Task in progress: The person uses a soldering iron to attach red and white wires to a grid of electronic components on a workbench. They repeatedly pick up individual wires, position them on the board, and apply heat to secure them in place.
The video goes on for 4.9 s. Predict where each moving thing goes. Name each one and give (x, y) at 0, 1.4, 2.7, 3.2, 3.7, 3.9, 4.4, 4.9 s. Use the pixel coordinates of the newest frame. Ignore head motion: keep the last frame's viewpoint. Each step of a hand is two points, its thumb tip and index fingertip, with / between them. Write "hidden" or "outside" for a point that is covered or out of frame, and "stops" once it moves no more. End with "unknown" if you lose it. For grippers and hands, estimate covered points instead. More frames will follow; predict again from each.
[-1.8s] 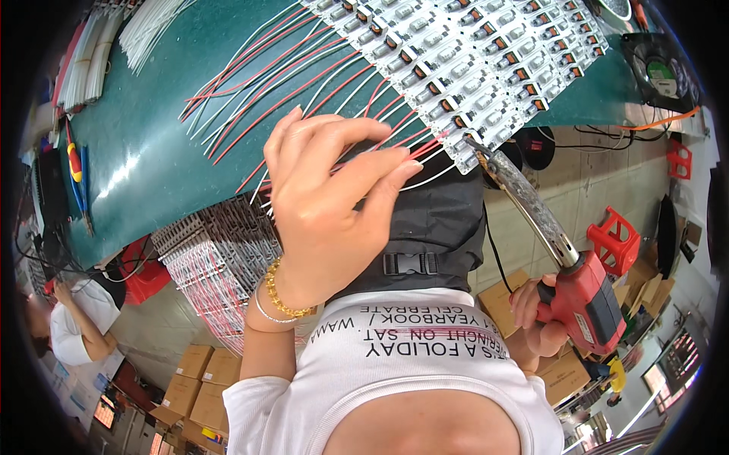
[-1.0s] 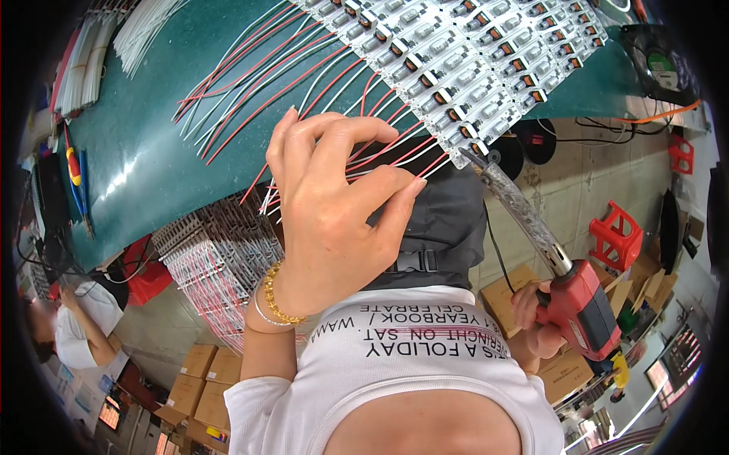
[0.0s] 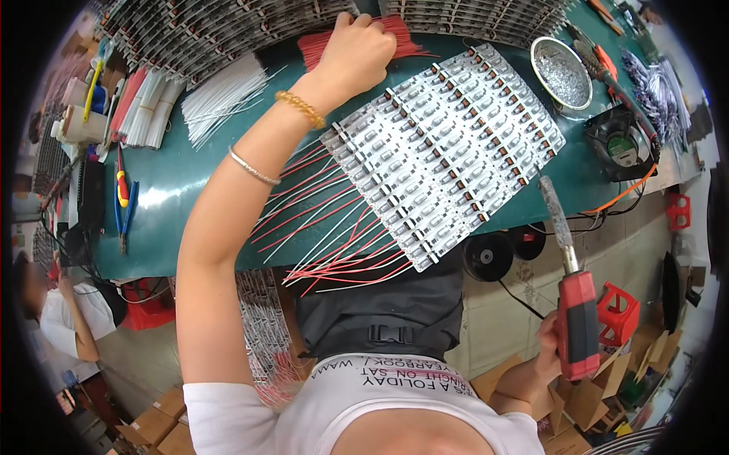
red soldering gun: (576, 296) (522, 362) (583, 210) (517, 161) (509, 165) (523, 165) (526, 183) (516, 185)
small bunch of red wires: hidden (362, 292) (340, 102) (345, 118) (345, 119) (344, 120) (354, 132) (354, 133)
left hand: (382, 56)/(380, 45) (375, 292)/(368, 288) (338, 105)/(332, 112) (353, 121)/(341, 127) (353, 120)/(339, 128) (353, 120)/(339, 128) (357, 133)/(346, 128) (357, 135)/(346, 131)
right hand: (539, 338)/(556, 315) (488, 387)/(488, 387) (535, 271)/(536, 205) (521, 213)/(505, 197) (510, 221)/(501, 206) (519, 223)/(506, 198) (522, 238)/(505, 208) (514, 239)/(504, 219)

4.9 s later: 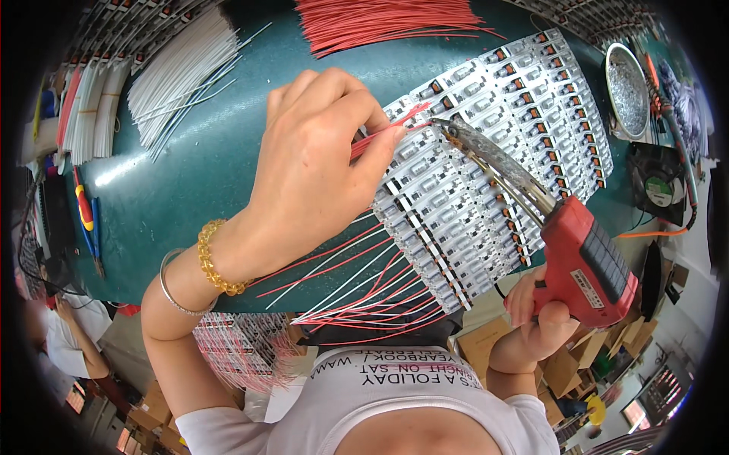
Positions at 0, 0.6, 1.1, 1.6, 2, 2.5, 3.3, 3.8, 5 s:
red soldering gun: (573, 230) (579, 231) (587, 239) (592, 263) (573, 249) (580, 257) (578, 264) (570, 268) (568, 284)
small bunch of red wires: (382, 132) (387, 131) (386, 133) (399, 139) (396, 147) (397, 148) (404, 152) (414, 160) (435, 171)
left hand: (386, 135)/(371, 130) (388, 134)/(372, 129) (388, 136)/(374, 131) (411, 145)/(394, 149) (407, 149)/(388, 155) (410, 148)/(389, 155) (412, 160)/(399, 161) (414, 165)/(401, 166) (426, 174)/(418, 182)
right hand: (564, 308)/(546, 252) (568, 310)/(549, 253) (571, 315)/(550, 248) (571, 332)/(550, 261) (557, 329)/(538, 266) (557, 334)/(545, 260) (555, 337)/(541, 274) (551, 333)/(538, 278) (549, 351)/(535, 283)

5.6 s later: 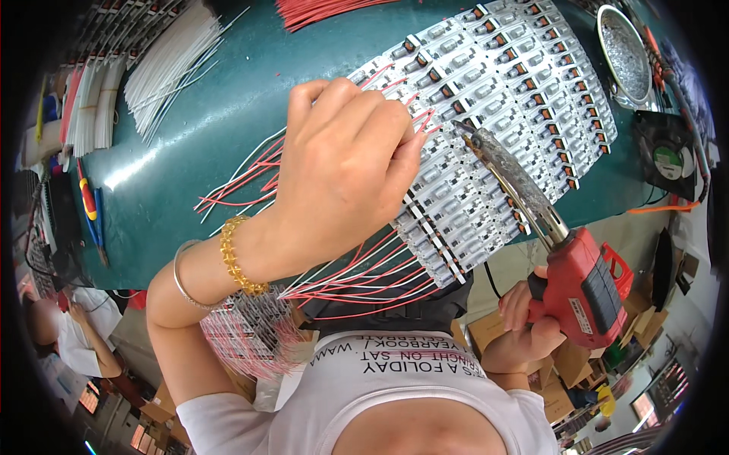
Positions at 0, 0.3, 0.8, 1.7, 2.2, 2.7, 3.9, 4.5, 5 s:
red soldering gun: (575, 258) (586, 268) (570, 266) (566, 273) (575, 276) (570, 273) (589, 270) (593, 269) (577, 289)
small bunch of red wires: (416, 133) (442, 157) (440, 151) (452, 162) (455, 162) (456, 163) hidden hidden hidden
small bunch of red wires: hidden hidden hidden hidden hidden hidden outside (400, 53) (441, 182)
left hand: (408, 136)/(397, 144) (423, 155)/(417, 163) (425, 153)/(418, 165) (434, 165)/(431, 174) (436, 166)/(433, 174) (438, 165)/(435, 173) outside (406, 67)/(387, 66) (434, 193)/(420, 203)
right hand: (551, 332)/(540, 254) (561, 338)/(548, 262) (545, 335)/(536, 271) (550, 343)/(536, 279) (551, 347)/(544, 270) (549, 341)/(537, 278) (569, 328)/(553, 267) (574, 327)/(557, 270) (558, 356)/(545, 279)

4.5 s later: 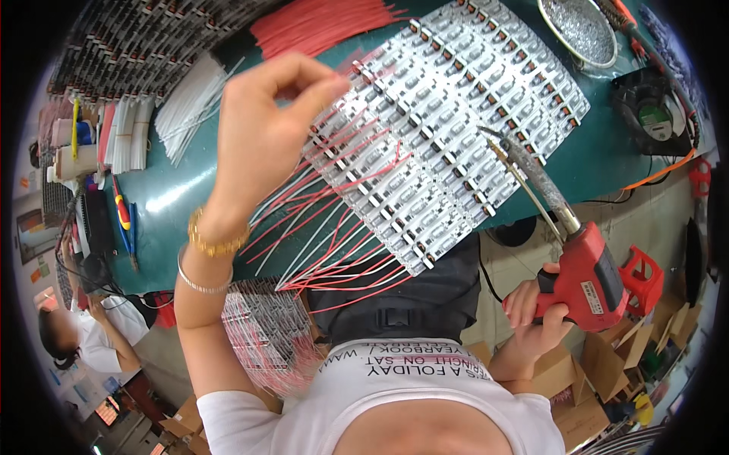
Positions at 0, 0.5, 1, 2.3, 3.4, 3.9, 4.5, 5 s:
red soldering gun: (584, 251) (569, 275) (559, 271) (576, 288) (564, 298) (565, 297) (575, 299) (568, 309)
small bunch of red wires: (342, 77) (399, 178) (399, 180) (410, 186) (429, 202) (428, 203) (428, 200) (440, 214)
left hand: (346, 87)/(335, 89) (395, 188)/(382, 197) (393, 190)/(379, 196) (400, 195)/(390, 198) (418, 207)/(408, 216) (415, 207)/(409, 217) (412, 204)/(408, 213) (428, 220)/(421, 230)
right hand: (568, 315)/(547, 259) (552, 349)/(537, 271) (542, 333)/(537, 284) (549, 351)/(543, 285) (548, 365)/(538, 303) (540, 359)/(534, 296) (544, 361)/(541, 292) (544, 368)/(535, 303)

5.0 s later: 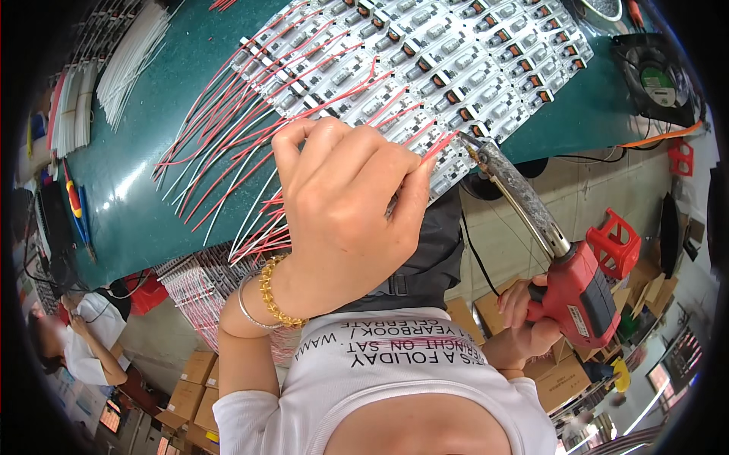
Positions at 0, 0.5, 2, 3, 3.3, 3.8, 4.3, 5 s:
red soldering gun: (574, 271) (578, 272) (584, 286) (568, 292) (568, 289) (601, 265) (606, 228) (671, 223)
small bunch of red wires: (432, 152) (434, 154) (445, 165) (461, 173) (461, 172) hidden hidden hidden
left hand: (415, 162)/(409, 173) (415, 161)/(410, 174) (422, 167)/(428, 164) (440, 179)/(440, 189) (437, 179)/(439, 188) (329, 45)/(325, 47) (175, 37)/(178, 12) (170, 31)/(172, 35)
right hand: (553, 337)/(535, 263) (550, 339)/(538, 265) (553, 348)/(545, 270) (541, 346)/(532, 280) (540, 344)/(536, 276) (577, 319)/(565, 246) (588, 282)/(575, 220) (605, 307)/(615, 185)

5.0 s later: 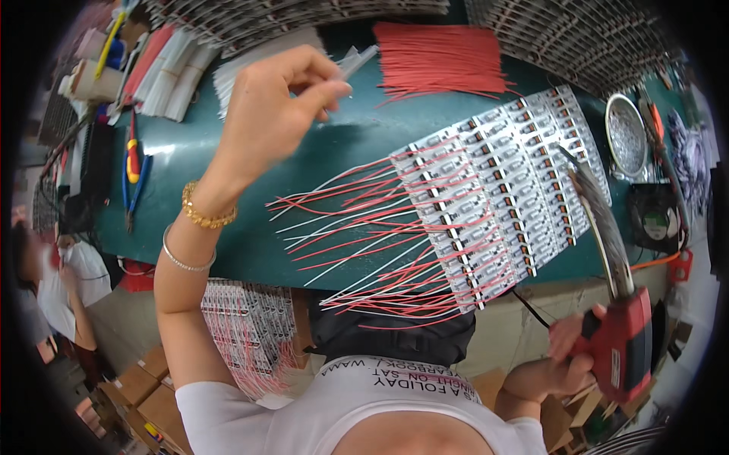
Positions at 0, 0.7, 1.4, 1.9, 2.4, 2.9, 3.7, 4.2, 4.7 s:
red soldering gun: (628, 315) (564, 216) (581, 234) (584, 241) (579, 232) (565, 215) (558, 217) (568, 223) (669, 293)
small bunch of white wires: (344, 71) (411, 131) (416, 118) (399, 116) (409, 150) (398, 123) (397, 125) stops
left hand: (333, 91)/(329, 94) (420, 139)/(403, 141) (416, 124)/(403, 128) (401, 125)/(396, 112) (378, 143)/(409, 125) (406, 127)/(404, 124) (418, 126)/(404, 130) stops
right hand: (580, 363)/(597, 293) (567, 283)/(544, 250) (566, 302)/(550, 251) (570, 307)/(551, 256) (563, 298)/(548, 249) (559, 281)/(541, 242) (550, 284)/(540, 246) (559, 293)/(547, 245) (633, 337)/(637, 275)

